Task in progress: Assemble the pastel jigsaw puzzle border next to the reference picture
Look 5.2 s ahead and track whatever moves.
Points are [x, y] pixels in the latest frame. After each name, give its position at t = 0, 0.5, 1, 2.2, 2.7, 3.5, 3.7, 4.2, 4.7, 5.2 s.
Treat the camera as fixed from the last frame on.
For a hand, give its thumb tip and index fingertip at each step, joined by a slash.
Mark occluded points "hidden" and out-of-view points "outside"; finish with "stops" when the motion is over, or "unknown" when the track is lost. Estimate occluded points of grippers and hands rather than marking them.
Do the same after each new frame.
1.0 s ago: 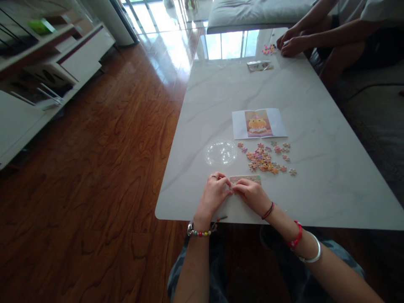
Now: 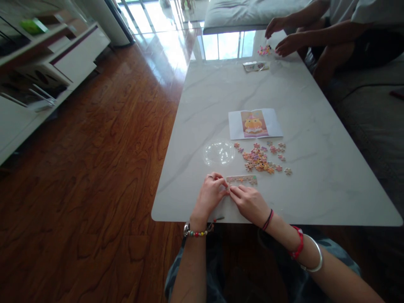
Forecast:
small pastel puzzle piece: hidden hidden hidden hidden hidden [264, 142] [261, 135] [247, 165] [229, 189] [230, 189]
left hand: [227, 191]/[228, 188] [226, 185]/[227, 183] [223, 171]/[224, 170] [224, 172]/[227, 171] [229, 189]/[230, 187] [220, 163]/[220, 156] [244, 142]/[245, 139] [242, 160]/[243, 159] [221, 185]/[224, 185] [228, 190]/[231, 189]
right hand: [234, 198]/[229, 195] [233, 200]/[228, 193] [235, 197]/[231, 197] [235, 189]/[232, 190] [233, 194]/[233, 191] [265, 143]/[264, 147] [266, 136]/[265, 140] [252, 166]/[252, 168] [234, 189]/[234, 192] [233, 190]/[235, 191]

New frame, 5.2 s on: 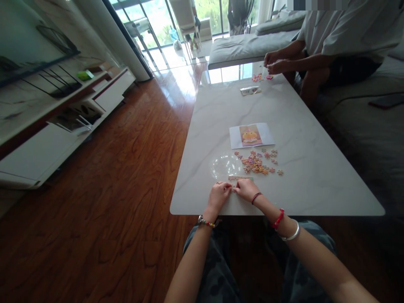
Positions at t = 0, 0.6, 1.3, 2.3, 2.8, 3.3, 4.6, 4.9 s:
left hand: [229, 188]/[232, 188] [230, 191]/[232, 188] [231, 191]/[232, 185] [227, 186]/[228, 183] [227, 184]/[230, 183] [226, 186]/[228, 180] [228, 186]/[230, 186] [228, 186]/[230, 186]
right hand: [234, 189]/[236, 190] [234, 189]/[233, 192] [235, 191]/[234, 191] [231, 191]/[230, 192] [230, 192]/[228, 190] [230, 193]/[228, 191] [232, 191]/[233, 190] [232, 189]/[233, 189]

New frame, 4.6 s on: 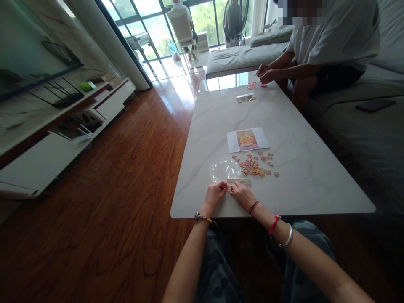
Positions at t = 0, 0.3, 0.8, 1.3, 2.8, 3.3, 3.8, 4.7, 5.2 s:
left hand: [226, 189]/[229, 188] [227, 188]/[228, 188] [228, 189]/[229, 187] [227, 188]/[228, 182] [240, 176]/[243, 172] [240, 177]/[243, 174] [237, 173]/[240, 170] [235, 169]/[238, 166] [241, 166]/[242, 159]
right hand: [230, 193]/[232, 192] [230, 192]/[231, 191] [231, 196]/[229, 191] [229, 191]/[228, 192] [269, 156]/[267, 155] [276, 157]/[274, 154] [274, 156]/[273, 156] [269, 153]/[268, 152] [265, 159]/[262, 159]

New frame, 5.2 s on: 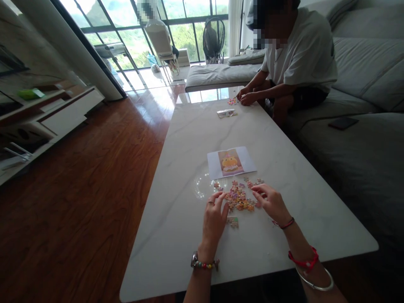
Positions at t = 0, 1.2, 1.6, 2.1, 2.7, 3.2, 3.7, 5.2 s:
assembled puzzle border strip: [231, 222] [231, 222] [231, 222] [231, 222] [231, 222] [231, 222] [231, 222] [210, 227]
left hand: [227, 203]/[227, 193] [226, 213]/[229, 206] [227, 212]/[230, 205] [229, 215]/[233, 207] [232, 215]/[235, 203] [234, 215]/[236, 202] [226, 210]/[227, 200] [210, 236]/[211, 225]
right hand: [255, 192]/[252, 191] [253, 198]/[252, 198] [245, 193]/[242, 190] [250, 193]/[250, 196] [242, 200]/[240, 200] [249, 193]/[246, 194] [249, 196]/[245, 193] [217, 228]/[214, 230]

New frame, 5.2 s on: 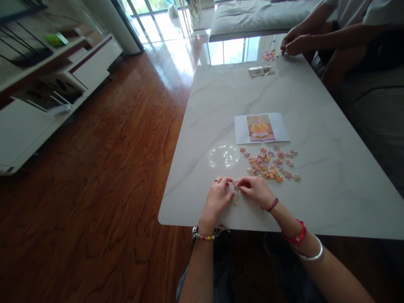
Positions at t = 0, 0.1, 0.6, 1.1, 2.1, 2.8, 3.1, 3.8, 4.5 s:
assembled puzzle border strip: [236, 183] [235, 184] [244, 181] [261, 179] [258, 177] [265, 178] [266, 179] [267, 178] [252, 180]
left hand: [232, 193]/[235, 184] [232, 190]/[234, 183] [232, 184]/[237, 181] [250, 184]/[255, 181] [265, 186]/[265, 184] [261, 187]/[265, 184] [258, 192]/[266, 185] [257, 189]/[267, 185] [236, 204]/[238, 195]
right hand: [241, 187]/[237, 188] [240, 187]/[236, 188] [254, 179]/[253, 179] [272, 180]/[266, 181] [267, 182]/[265, 176] [266, 185]/[265, 187] [268, 182]/[267, 185] [277, 180]/[270, 179] [265, 189]/[261, 186]

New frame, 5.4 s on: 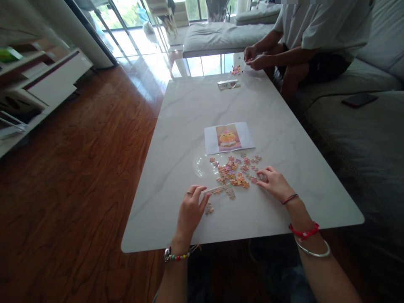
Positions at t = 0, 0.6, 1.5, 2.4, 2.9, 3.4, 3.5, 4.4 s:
left hand: [208, 195]/[208, 190] [224, 193]/[227, 189] [215, 191]/[218, 186] [207, 185]/[210, 181] [205, 182]/[208, 177] [205, 181]/[208, 176] [205, 181]/[208, 176] [230, 200]/[234, 194]
right hand: [258, 181]/[257, 176] [246, 186]/[246, 180] [252, 177]/[251, 174] [258, 165]/[256, 158] [260, 161]/[258, 158] [260, 160]/[261, 160] [260, 161]/[260, 161] [239, 197]/[237, 201]

